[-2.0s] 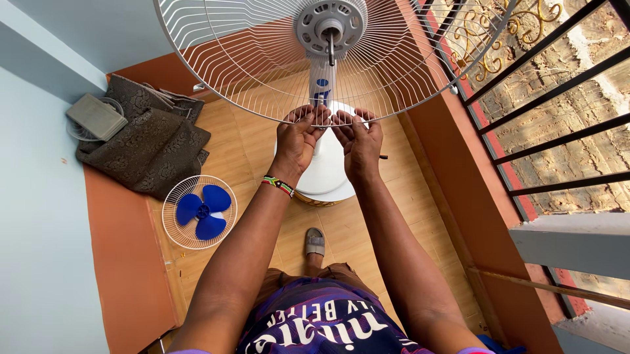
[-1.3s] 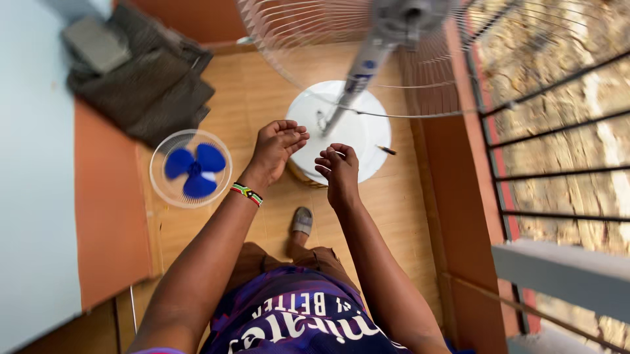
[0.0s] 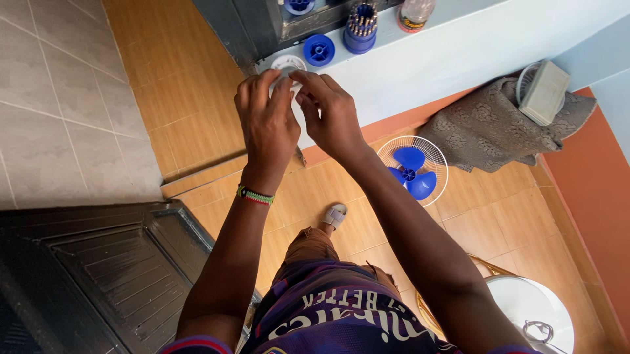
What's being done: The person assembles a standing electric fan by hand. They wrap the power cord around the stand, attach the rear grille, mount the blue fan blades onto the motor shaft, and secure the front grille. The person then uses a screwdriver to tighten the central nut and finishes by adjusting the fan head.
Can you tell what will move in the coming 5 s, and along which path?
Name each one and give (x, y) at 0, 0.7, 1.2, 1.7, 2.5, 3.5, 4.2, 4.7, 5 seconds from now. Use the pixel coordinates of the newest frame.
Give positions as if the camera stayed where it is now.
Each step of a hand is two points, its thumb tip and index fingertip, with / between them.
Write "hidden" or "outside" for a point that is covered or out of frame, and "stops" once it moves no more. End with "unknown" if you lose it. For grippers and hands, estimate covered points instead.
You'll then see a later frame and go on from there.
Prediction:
white plastic ring nut: (288, 69) outside outside outside outside outside outside outside outside
left hand: (288, 91)/(290, 75) (613, 153)/(606, 164) outside outside outside outside outside outside outside
right hand: (299, 94)/(292, 68) (576, 188)/outside outside outside outside outside outside outside outside

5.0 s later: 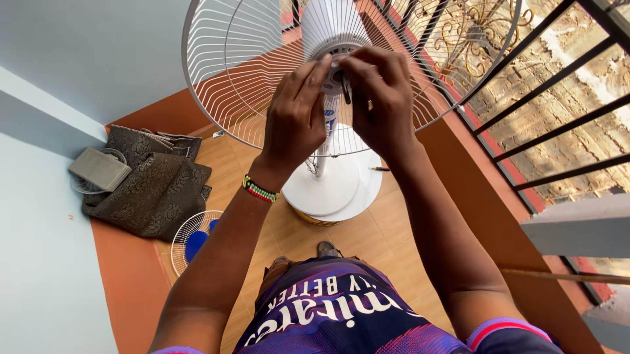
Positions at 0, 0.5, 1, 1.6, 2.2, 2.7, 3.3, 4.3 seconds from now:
white plastic ring nut: (338, 72) (324, 69) (333, 74) (331, 67) (332, 70) (336, 69) (334, 76) (334, 76)
left hand: (320, 92)/(327, 55) (311, 100)/(315, 63) (324, 95)/(309, 62) (330, 81)/(314, 61) (340, 86)/(323, 59) (340, 93)/(334, 56) (300, 116)/(293, 94) (272, 160)/(282, 163)
right hand: (357, 75)/(346, 59) (345, 93)/(342, 70) (361, 103)/(353, 86) (356, 71)/(349, 60) (360, 85)/(348, 75) (355, 90)/(345, 81) (336, 116)/(335, 96) (303, 176)/(297, 156)

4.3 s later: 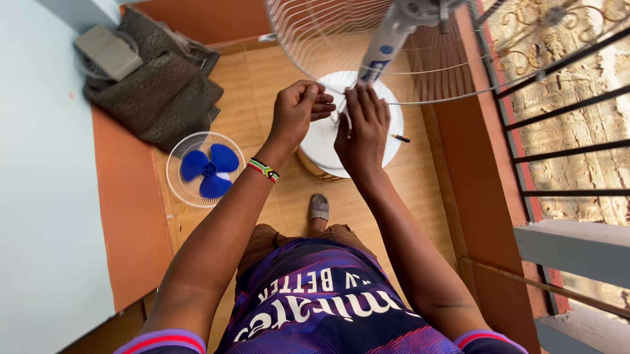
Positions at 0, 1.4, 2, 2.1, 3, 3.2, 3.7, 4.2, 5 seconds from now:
blue three-blade fan propeller: (209, 170) (196, 172) (77, 123) (68, 131) (45, 193) (59, 199) (186, 201) (480, 176) (607, 113)
left hand: (315, 84)/(324, 92) (211, 190)/(206, 189) (146, 148)/(142, 133) (150, 150)/(142, 134) (176, 165)/(158, 136) (178, 168)/(159, 141) (254, 146)/(255, 144) (452, 141)/(446, 137) (423, 22)/outside
right hand: (344, 114)/(346, 88) (214, 187)/(214, 184) (149, 181)/(136, 165) (159, 154)/(150, 135) (161, 159)/(159, 132) (185, 163)/(192, 143) (261, 172)/(268, 141) (456, 168)/(460, 146) (460, 58)/(514, 52)

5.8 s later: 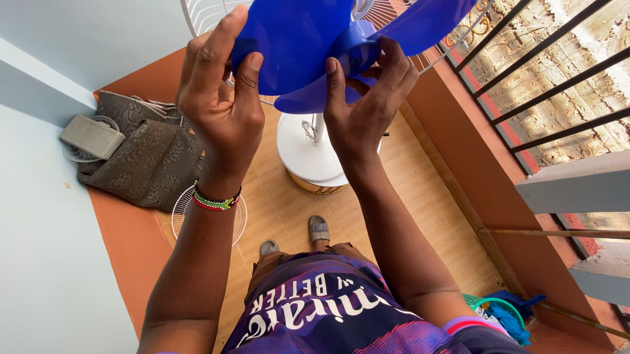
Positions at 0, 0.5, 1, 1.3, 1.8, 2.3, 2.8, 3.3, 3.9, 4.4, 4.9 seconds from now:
blue three-blade fan propeller: (354, 49) (361, 36) (389, 68) (405, 85) (390, 33) (403, 36) (397, 65) (386, 24) (374, 24) (356, 22) (358, 24)
left hand: (257, 48)/(238, 14) (259, 32)/(248, 12) (328, 107)/(330, 93) (425, 185)/(443, 172) (354, 54)/(357, 30) (319, 62)/(314, 47) (303, 114)/(302, 113) (299, 56)/(290, 45) (282, 38)/(265, 10) (315, 47)/(333, 9) (340, 34)/outside
right hand: (329, 55)/(388, 29) (334, 42)/(390, 17) (373, 94)/(412, 74) (392, 121)/(384, 107) (407, 43)/(434, 29) (391, 56)/(432, 41) (379, 90)/(428, 75) (375, 24)/(426, 2) (355, 22)/outside (346, 33)/outside (354, 36)/(360, 33)

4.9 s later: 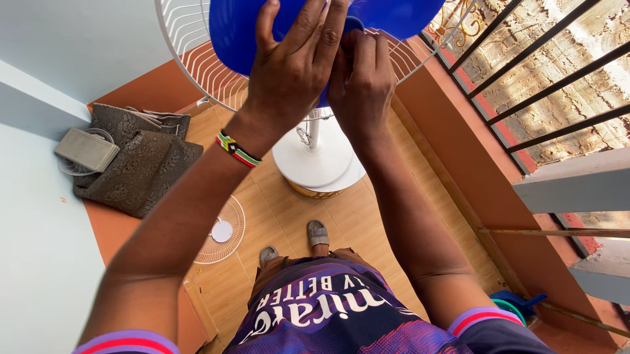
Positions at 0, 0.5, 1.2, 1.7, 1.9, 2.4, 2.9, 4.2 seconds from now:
blue three-blade fan propeller: (346, 28) (343, 31) (319, 32) stops
blue round blade cap: hidden hidden hidden outside outside outside outside (316, 57)
left hand: (324, 39)/outside (311, 37)/outside (290, 111)/(259, 75) (95, 327)/(74, 325) outside outside outside (291, 69)/(295, 55)
right hand: (339, 41)/(345, 38) (333, 46)/(339, 42) (303, 100)/(308, 100) (96, 327)/(93, 325) outside outside outside (314, 70)/(320, 50)

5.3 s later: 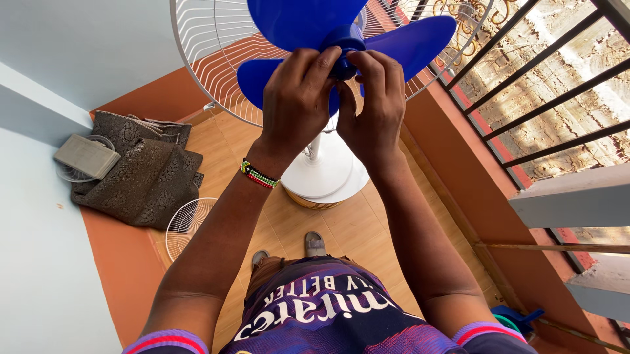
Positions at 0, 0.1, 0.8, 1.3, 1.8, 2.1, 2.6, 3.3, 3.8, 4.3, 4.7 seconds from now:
blue round blade cap: (345, 61) (346, 58) (352, 54) (341, 48) (343, 58) (337, 59) (335, 58) (333, 56) (337, 58) (343, 57) (331, 57)
left hand: (335, 74)/(336, 46) (331, 74)/(336, 45) (318, 70)/(341, 38) (319, 85)/(326, 60) (344, 76)/(335, 57) (342, 79)/(332, 56) (337, 73)/(323, 75) (335, 71)/(324, 59) (336, 73)/(323, 79) (339, 71)/(329, 68) (330, 76)/(317, 77)
right hand: (345, 79)/(353, 55) (342, 75)/(354, 53) (344, 78)/(334, 71) (340, 70)/(335, 64) (354, 72)/(354, 60) (357, 74)/(352, 50) (354, 72)/(365, 49) (346, 72)/(359, 47) (354, 72)/(370, 51) (354, 83)/(372, 64) (343, 74)/(345, 50)

